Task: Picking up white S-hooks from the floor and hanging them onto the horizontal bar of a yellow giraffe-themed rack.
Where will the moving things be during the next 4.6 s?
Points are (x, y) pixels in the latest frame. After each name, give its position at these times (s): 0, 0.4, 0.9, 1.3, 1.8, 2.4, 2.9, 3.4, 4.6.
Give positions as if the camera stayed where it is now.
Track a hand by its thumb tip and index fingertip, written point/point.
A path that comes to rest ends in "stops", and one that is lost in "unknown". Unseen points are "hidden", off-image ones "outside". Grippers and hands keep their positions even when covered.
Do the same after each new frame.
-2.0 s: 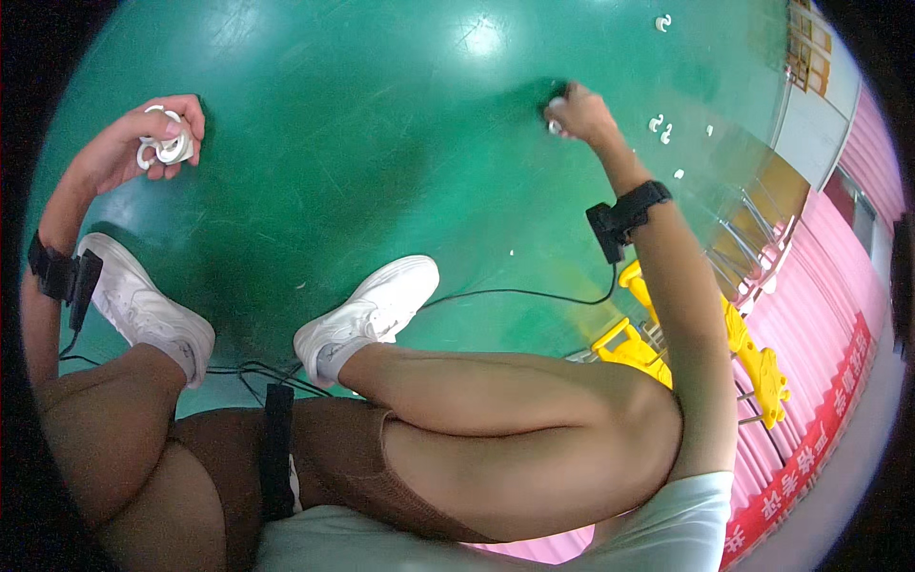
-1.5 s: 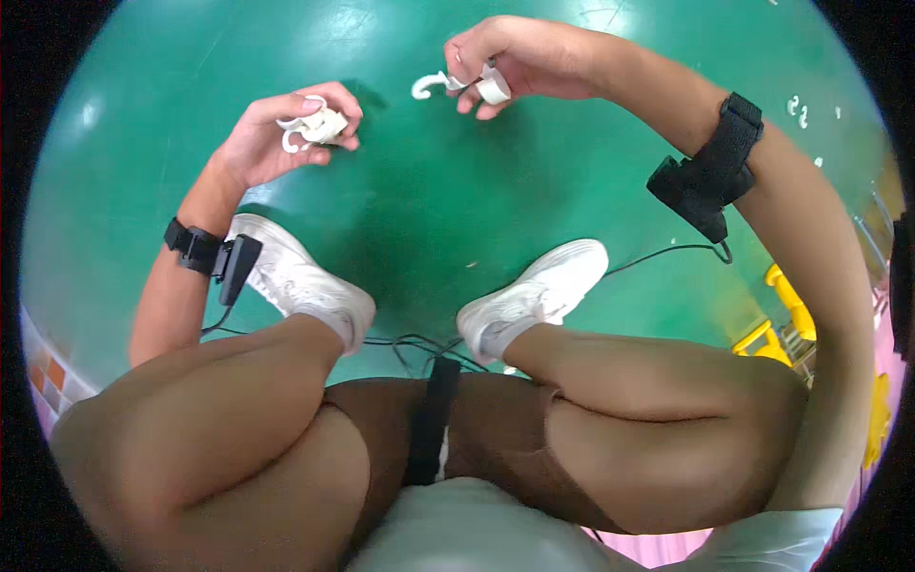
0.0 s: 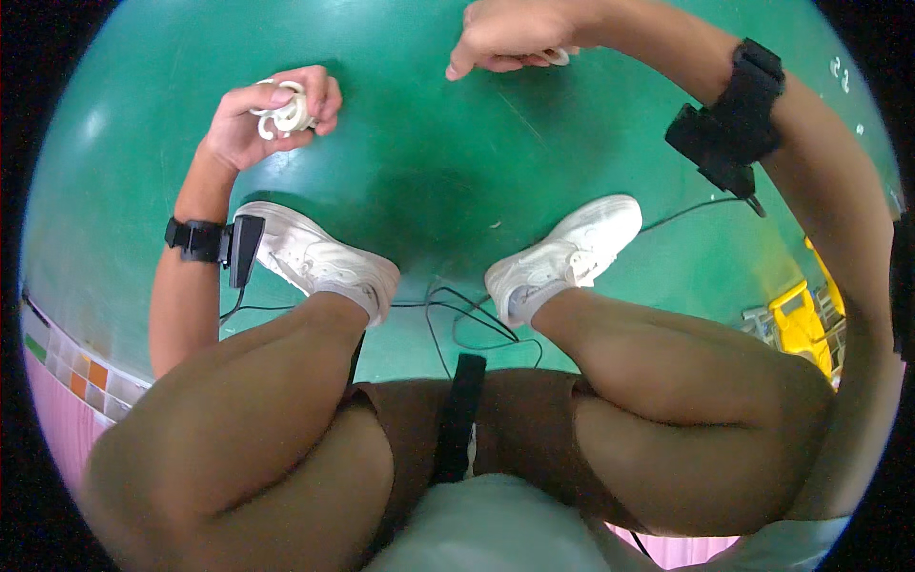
bunch of white S-hooks: (284, 110) (247, 180) (201, 529) hidden hidden hidden (841, 461) (832, 408) (806, 426)
white S-hook: (580, 142) (667, 325) (691, 426) (616, 554) hidden hidden hidden hidden hidden
left hand: (282, 86)/(308, 108) (238, 145)/(262, 143) (186, 517)/(191, 497) unknown
right hand: (453, 69)/(517, 72) (574, 93)/(589, 102) (707, 392)/(688, 384) (643, 541)/(630, 529) outside (550, 545)/(527, 543) (677, 497)/(669, 493) (707, 478)/(699, 475) (797, 435)/(793, 431)

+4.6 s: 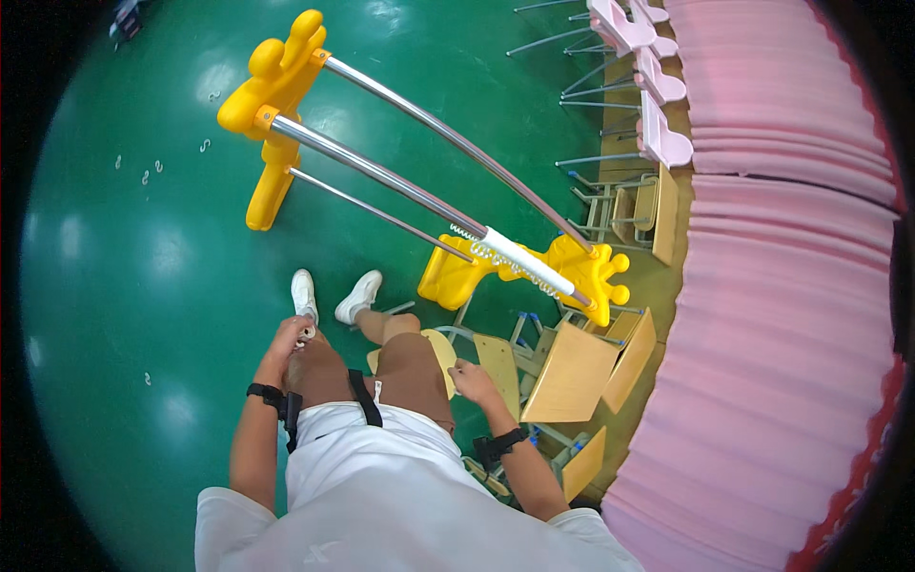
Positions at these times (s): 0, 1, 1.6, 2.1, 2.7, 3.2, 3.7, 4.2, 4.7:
bunch of white S-hooks: (306, 335) (347, 316) (361, 278) (363, 282) (353, 290) (339, 300) stops
white S-hook: hidden (511, 342) (528, 340) (512, 328) (513, 316) (486, 240) (463, 187) stops
left hand: (309, 316)/(311, 324) (343, 302)/(346, 306) (362, 270)/(366, 273) (364, 272)/(366, 275) (353, 282)/(354, 284) (337, 293)/(338, 295) stops
right hand: (452, 364)/(456, 367) (513, 339)/(513, 342) (527, 337)/(524, 341) (514, 329)/(511, 331) (518, 317)/(514, 311) (487, 242)/(481, 237) (462, 188)/(459, 181) (449, 198)/(455, 186) (458, 191)/(464, 185)

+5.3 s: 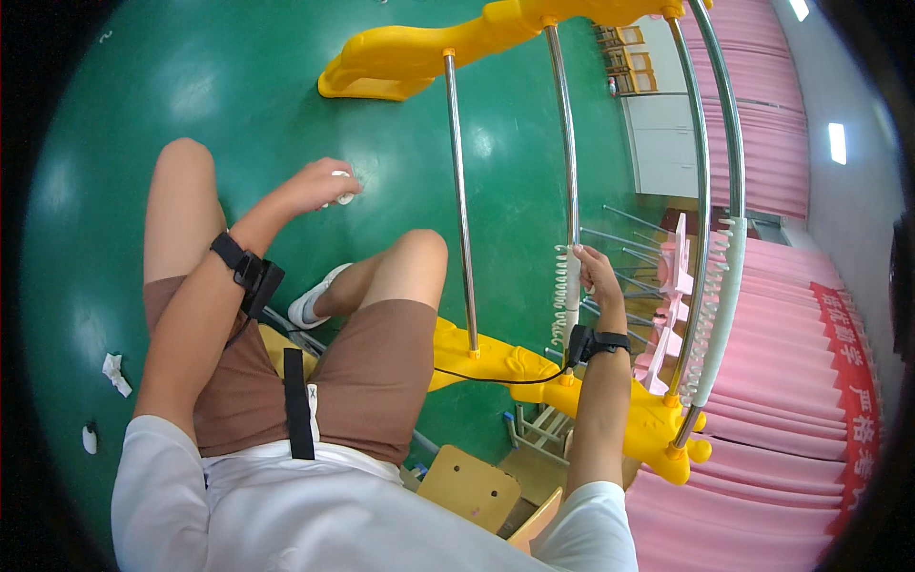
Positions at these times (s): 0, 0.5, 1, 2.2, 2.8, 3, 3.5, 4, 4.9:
white S-hook: hidden hidden (591, 261) (583, 245) (585, 241) (588, 244) (578, 240) stops
right hand: (576, 240)/(567, 247) (576, 240)/(571, 244) (601, 245)/(601, 227) (585, 237)/(582, 241) (593, 228)/(591, 230) (595, 231)/(592, 229) (593, 232)/(593, 230) (593, 233)/(586, 225) (587, 237)/(563, 244)

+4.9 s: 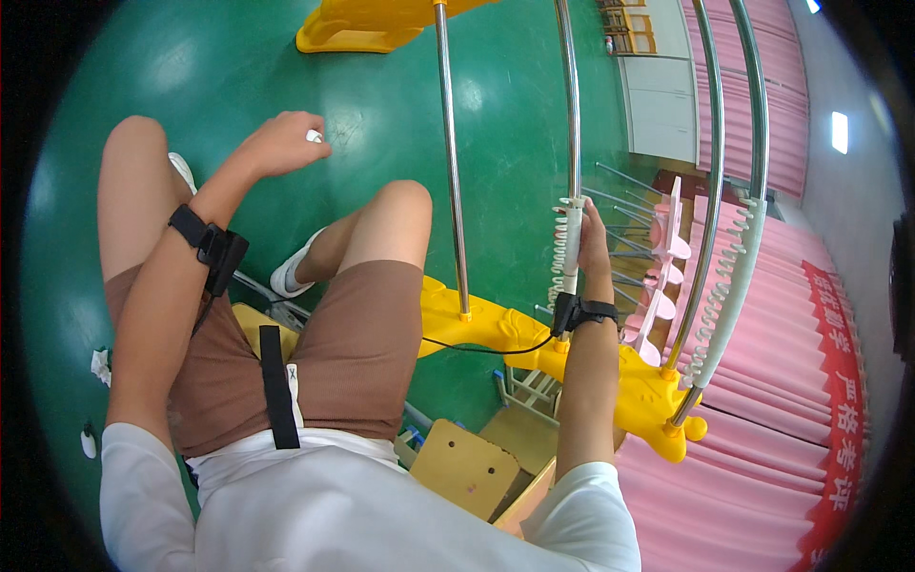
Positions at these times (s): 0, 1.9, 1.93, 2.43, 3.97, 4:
bunch of white S-hooks: (315, 139) (340, 136) (340, 138) (350, 130) (362, 119) (360, 121)
left hand: (324, 146)/(310, 143) (368, 105)/(363, 127) (369, 108)/(364, 126) (380, 103)/(380, 118) (390, 122)/(373, 126) (391, 125)/(373, 128)
right hand: (586, 196)/(560, 203) (462, 173)/(489, 144) (437, 168)/(461, 135) (359, 128)/(373, 109) (423, 101)/(424, 106) (424, 102)/(427, 107)

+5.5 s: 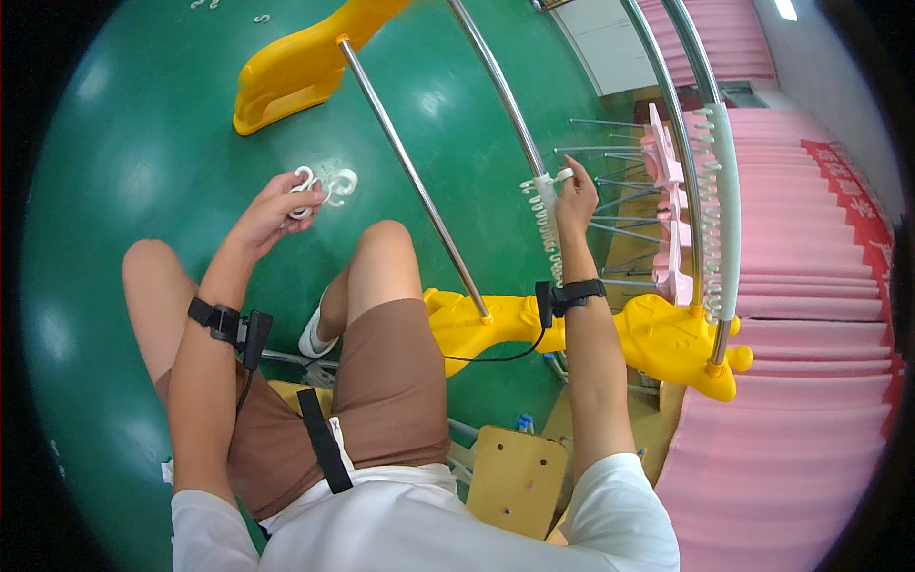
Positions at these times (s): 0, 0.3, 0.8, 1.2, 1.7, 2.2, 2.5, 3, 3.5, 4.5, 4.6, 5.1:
bunch of white S-hooks: (303, 193) (304, 198) (300, 196) (279, 192) (271, 198) (287, 205) (288, 207) (304, 207) (311, 210) (310, 197) stops
white S-hook: (560, 176) (557, 169) (545, 173) (529, 161) (516, 157) (528, 167) (532, 170) (537, 171) (534, 171) (534, 171) (534, 171) hidden
white S-hook: (342, 183) (343, 188) (343, 189) (320, 190) (312, 193) (329, 198) (331, 199) (347, 202) (350, 209) (548, 163) (538, 160) (537, 163)
left hand: (324, 191)/(318, 191) (324, 195)/(315, 194) (318, 192)/(314, 188) (294, 190)/(292, 183) (285, 196)/(285, 187) (303, 201)/(298, 199) (306, 199)/(300, 200) (324, 201)/(316, 204) (335, 208)/(326, 209) (332, 197)/(321, 197) stops
right hand: (569, 169)/(569, 153) (564, 165)/(567, 147) (559, 162)/(555, 148) (537, 154)/(527, 164) (522, 151)/(510, 162) (540, 154)/(530, 161) (543, 158)/(531, 164) (544, 160)/(541, 165) (346, 218)/(347, 194) (561, 147)/(559, 144) (552, 147)/(553, 144) (535, 158)/(543, 150)

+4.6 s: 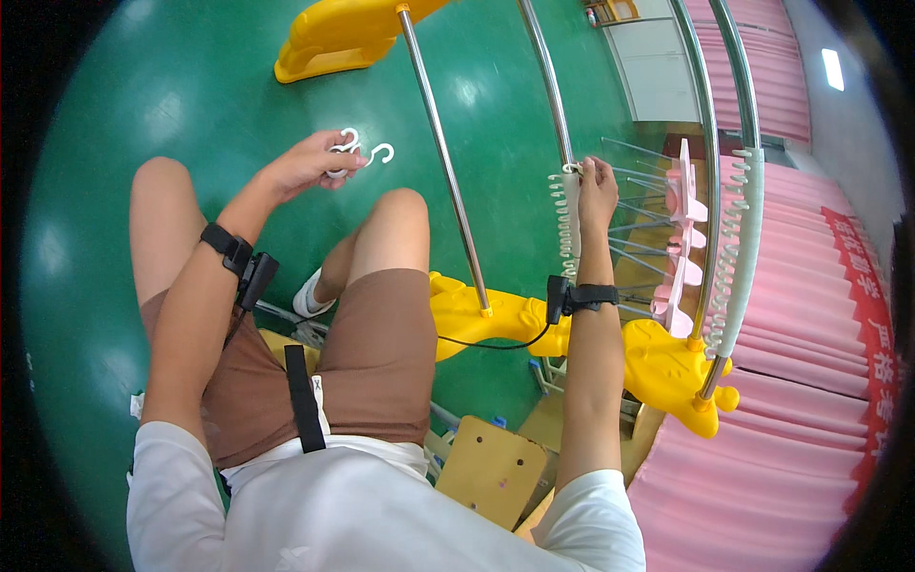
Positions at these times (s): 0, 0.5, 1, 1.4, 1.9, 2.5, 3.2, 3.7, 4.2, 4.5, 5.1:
bunch of white S-hooks: (343, 153) (341, 154) (342, 156) (346, 155) (351, 159) (333, 128) (341, 133) (343, 134) (343, 134) (346, 134) (352, 138)
white S-hook: (376, 156) (374, 157) (376, 157) (379, 158) (385, 168) (482, 127) (579, 159) (574, 162) stops
left hand: (366, 157)/(355, 155) (366, 157)/(352, 157) (367, 159)/(353, 156) (370, 159)/(356, 158) (376, 165)/(363, 167) (358, 130)/(359, 127) (366, 132)/(360, 138) (368, 134)/(361, 140) (366, 134)/(360, 138) (369, 135)/(363, 139) (376, 139)/(368, 144)
right hand: (588, 158)/(589, 156) (570, 165)/(578, 160) (579, 162)/(581, 158) (569, 169)/(577, 158) (429, 199)/(441, 151) (471, 131)/(488, 117) (580, 155)/(592, 143) (582, 157)/(590, 144) (577, 150)/(564, 162) (582, 150)/(569, 157) (579, 152)/(567, 154)

